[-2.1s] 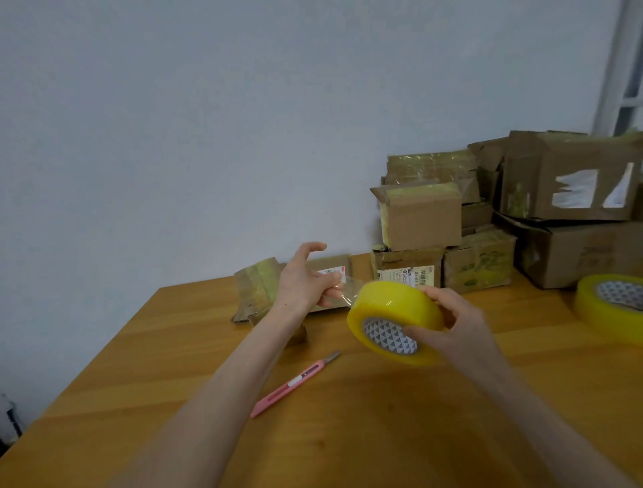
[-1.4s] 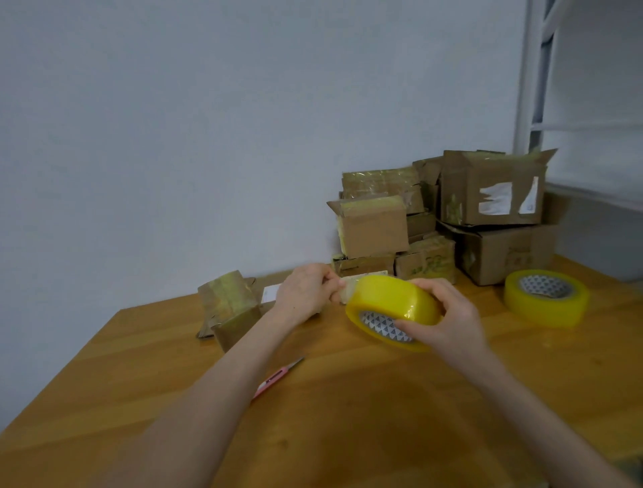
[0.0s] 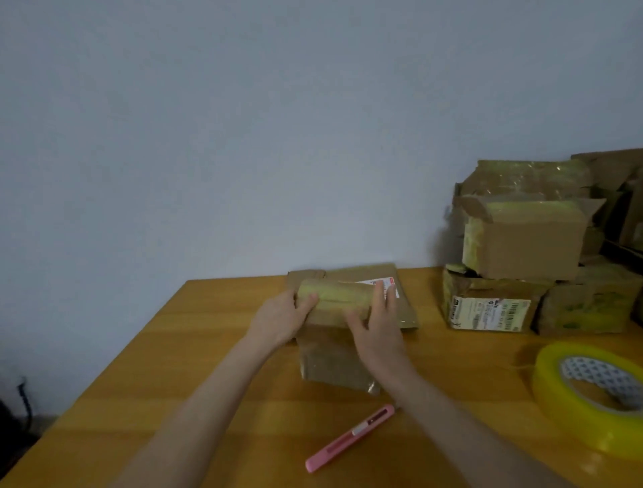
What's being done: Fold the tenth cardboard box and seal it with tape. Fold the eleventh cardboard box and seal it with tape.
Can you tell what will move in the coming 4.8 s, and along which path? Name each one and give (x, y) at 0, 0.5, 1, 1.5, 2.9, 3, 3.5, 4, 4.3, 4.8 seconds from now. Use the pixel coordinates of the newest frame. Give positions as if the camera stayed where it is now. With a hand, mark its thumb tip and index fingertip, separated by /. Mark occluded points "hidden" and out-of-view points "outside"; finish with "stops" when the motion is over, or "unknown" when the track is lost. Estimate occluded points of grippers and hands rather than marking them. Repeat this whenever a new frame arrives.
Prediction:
small taped cardboard box: (335, 330) (351, 333) (352, 253) (422, 260) stops
cardboard box with white and red label: (357, 279) (357, 279) (357, 279) (357, 279) (298, 310) (308, 327) (309, 323) stops
left hand: (315, 291)/(300, 304) (326, 301)/(321, 296) (339, 243)/(331, 237) (383, 269)/(368, 240) (245, 319)/(227, 276) (266, 339)/(232, 281) (283, 314)/(247, 271) (287, 303)/(251, 252) (285, 307)/(247, 250) (274, 305)/(270, 290)
right hand: (347, 302)/(379, 276) (368, 300)/(379, 293) (387, 264)/(391, 246) (396, 245)/(387, 244) (335, 314)/(346, 284) (341, 328)/(353, 294) (348, 326)/(369, 267) (349, 295)/(360, 236) (352, 293)/(363, 231) (351, 291)/(349, 237)

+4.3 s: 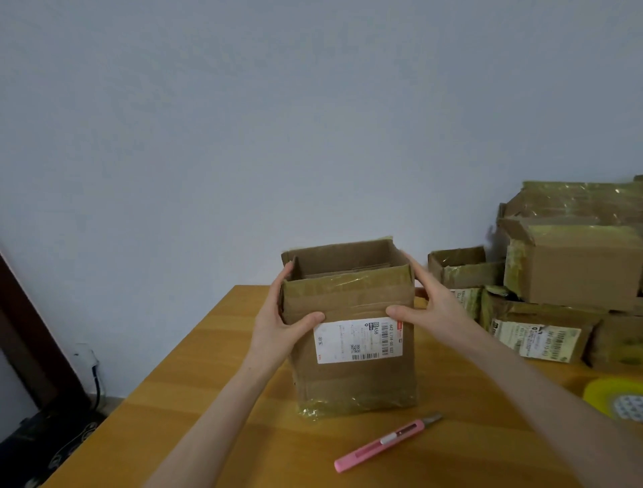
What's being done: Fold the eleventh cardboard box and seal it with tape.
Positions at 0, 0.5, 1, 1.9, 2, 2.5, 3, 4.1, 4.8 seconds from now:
cardboard box with white and red label: (351, 330) (348, 332) (344, 331) (352, 341) (350, 340) (360, 363) (343, 352) (348, 359) (357, 381)
left hand: (324, 315)/(293, 262) (314, 313)/(310, 299) (301, 299)/(299, 297) (329, 326)/(318, 281) (328, 326)/(317, 282) (337, 355)/(324, 291) (316, 328)/(303, 285) (355, 341)/(346, 296) (376, 364)/(353, 310)
right hand: (387, 308)/(400, 249) (385, 305)/(385, 254) (385, 311)/(396, 268) (368, 335)/(367, 279) (366, 335)/(364, 282) (385, 363)/(383, 295) (355, 335)/(365, 283) (362, 342)/(373, 293) (374, 368)/(383, 308)

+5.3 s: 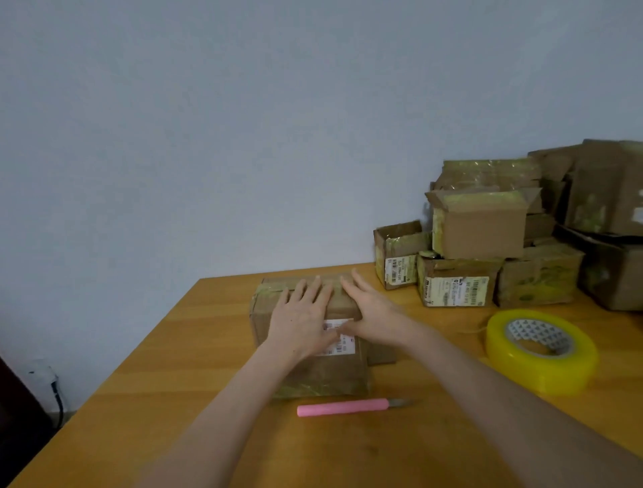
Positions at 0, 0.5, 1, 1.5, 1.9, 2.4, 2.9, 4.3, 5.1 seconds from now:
yellow tape roll: (541, 350) (544, 343) (366, 250) (322, 255) (314, 256) (305, 262) (304, 259) (407, 281) (410, 318)
left hand: (343, 324)/(330, 277) (354, 309)/(337, 269) (325, 325)/(313, 278) (271, 243)/(275, 252) (229, 268)/(237, 276) (251, 307)/(249, 320) (290, 299)/(278, 273) (326, 324)/(309, 274) (376, 297)/(356, 255)
right hand: (336, 326)/(339, 271) (502, 361)/(517, 337) (358, 216)/(366, 235) (298, 226)/(308, 232) (302, 242)/(313, 232) (271, 247)/(282, 226) (295, 249)/(303, 228) (402, 265)/(405, 249) (409, 314)/(411, 280)

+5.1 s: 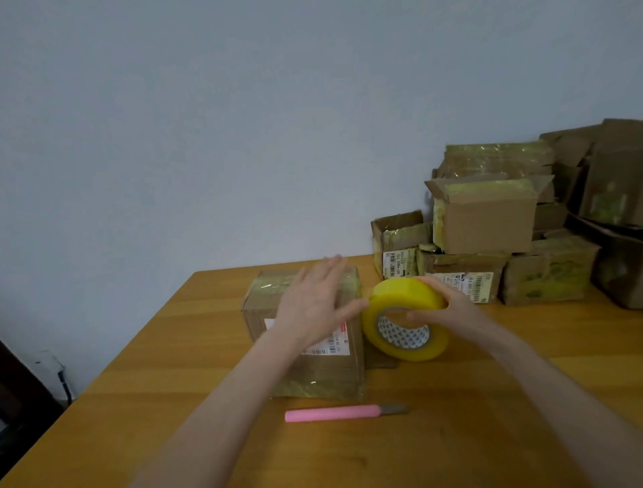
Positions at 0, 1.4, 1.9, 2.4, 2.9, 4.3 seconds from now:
yellow tape roll: (405, 319) (410, 341) stops
cardboard box with white and red label: (306, 332) (296, 326) (298, 313) stops
pink utility knife: (342, 413) (342, 413) (352, 415) (339, 314) (332, 314) (331, 320)
left hand: (367, 298)/(347, 252) (334, 325)/(339, 277) (352, 410)/(347, 399) (329, 315)/(342, 291) (322, 311)/(336, 288) (338, 315)/(332, 307)
right hand: (404, 315)/(408, 278) (408, 341)/(416, 307) (405, 343)/(411, 298) (409, 346)/(414, 301) (414, 347)/(414, 298) (409, 347)/(406, 292)

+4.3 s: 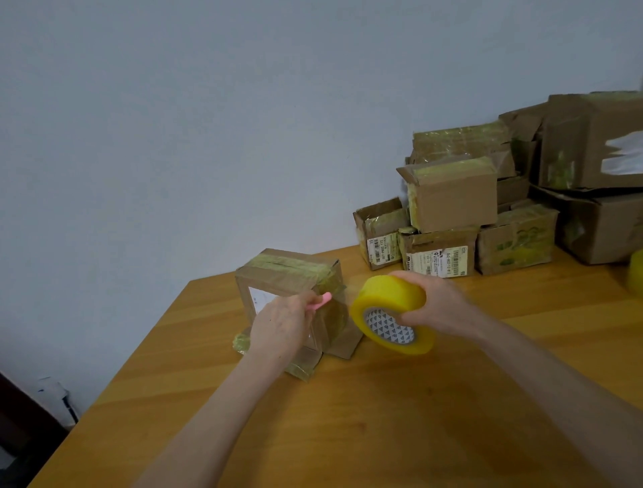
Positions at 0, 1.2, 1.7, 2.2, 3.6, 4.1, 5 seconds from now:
yellow tape roll: (391, 315) (387, 315) (388, 316) (386, 316) (444, 295) (497, 284) (584, 294)
pink utility knife: (320, 302) (318, 303) (317, 305) (317, 308) (391, 384) stops
left hand: (325, 297)/(321, 292) (323, 297)/(313, 293) (323, 296)/(312, 299) (325, 299)/(312, 303) (396, 265)/(396, 275) (436, 247)/(443, 250) (505, 249)/(507, 260)
right hand: (394, 319)/(387, 270) (380, 315)/(388, 272) (380, 315)/(387, 270) (380, 315)/(385, 269) (453, 308)/(463, 268) (496, 305)/(505, 263) (575, 316)/(590, 267)

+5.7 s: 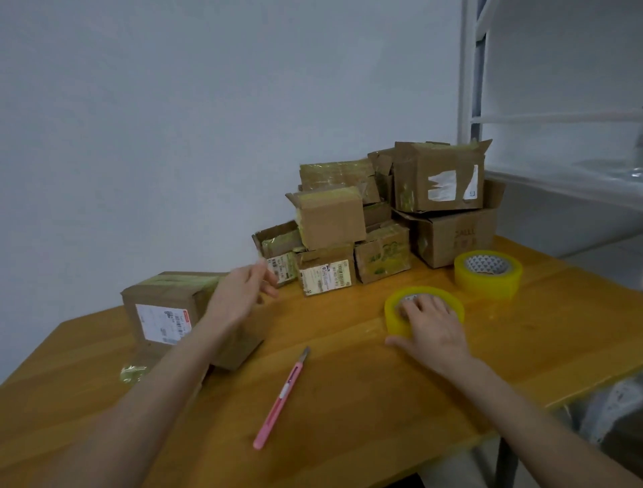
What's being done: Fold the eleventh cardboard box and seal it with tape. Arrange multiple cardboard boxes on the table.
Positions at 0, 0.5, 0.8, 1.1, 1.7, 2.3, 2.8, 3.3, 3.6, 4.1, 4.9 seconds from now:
yellow tape roll: (424, 312) (375, 312) (375, 312) (375, 312) (375, 312) (375, 312) hidden hidden hidden hidden hidden
cardboard box with white and red label: (181, 320) (177, 324) (181, 327) (182, 331) (180, 332) (166, 302) (158, 336) (150, 334) (149, 334) (153, 337) (104, 313)
left hand: (261, 256)/(275, 280) (153, 263)/(138, 257) (151, 283)/(134, 287) (146, 288)/(129, 320) (128, 297)/(142, 317) (111, 319)/(99, 308) (87, 363)/(60, 350) (98, 341)/(94, 341) (94, 307)/(108, 328) (109, 383)/(66, 367) (59, 338)/(39, 336)
right hand: (380, 335)/(395, 302) (168, 286)/(194, 253) (184, 278)/(219, 262) (188, 274)/(221, 266) (192, 279)/(206, 292) (205, 301)/(225, 276) (230, 304)/(236, 293) (198, 317)/(192, 311) (195, 310)/(194, 308) (206, 340)/(237, 289) (141, 313)/(153, 302)

